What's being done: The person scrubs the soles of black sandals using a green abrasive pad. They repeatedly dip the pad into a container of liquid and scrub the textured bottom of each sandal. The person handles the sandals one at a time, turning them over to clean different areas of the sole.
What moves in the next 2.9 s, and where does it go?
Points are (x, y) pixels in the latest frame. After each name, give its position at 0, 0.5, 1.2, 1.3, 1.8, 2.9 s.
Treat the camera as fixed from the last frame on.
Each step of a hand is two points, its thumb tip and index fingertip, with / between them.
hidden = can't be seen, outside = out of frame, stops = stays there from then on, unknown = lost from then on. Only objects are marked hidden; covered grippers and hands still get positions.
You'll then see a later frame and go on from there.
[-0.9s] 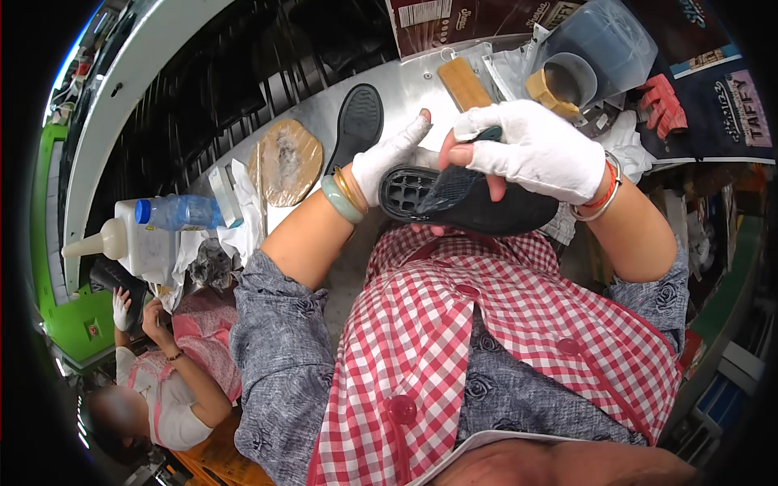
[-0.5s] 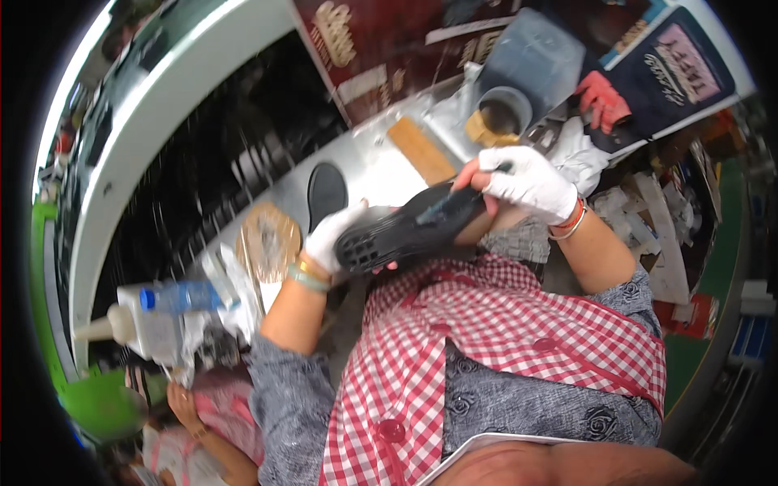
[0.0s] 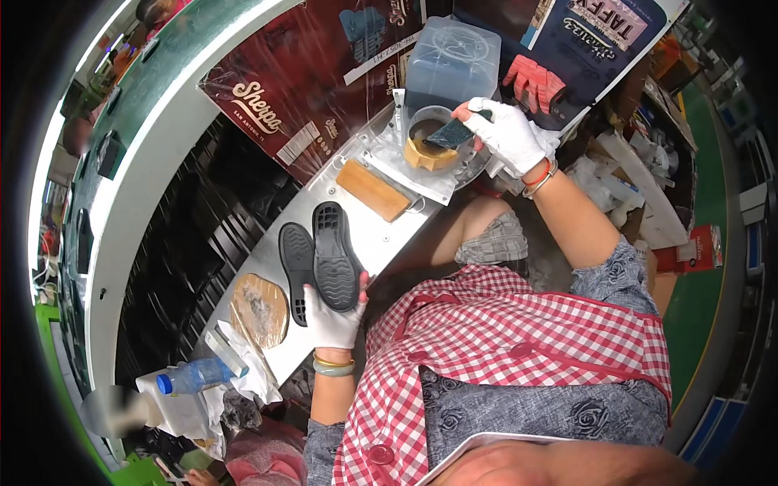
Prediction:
black rubber sandal sole: (336, 256) (329, 217) (334, 197) (332, 199) (346, 209) (349, 216)
green abrasive pad: (452, 132) (434, 155) (367, 208) (365, 202) (367, 171) (379, 256)
left hand: (304, 283)/(335, 263) (303, 252)/(331, 225) (312, 243)/(355, 204) (315, 247)/(356, 206) (328, 257)/(361, 219) (307, 251)/(363, 228)
right hand: (458, 115)/(456, 116) (454, 122)/(445, 133) (387, 175)/(373, 181) (388, 173)/(373, 178) (391, 139)/(376, 145) (384, 228)/(377, 235)

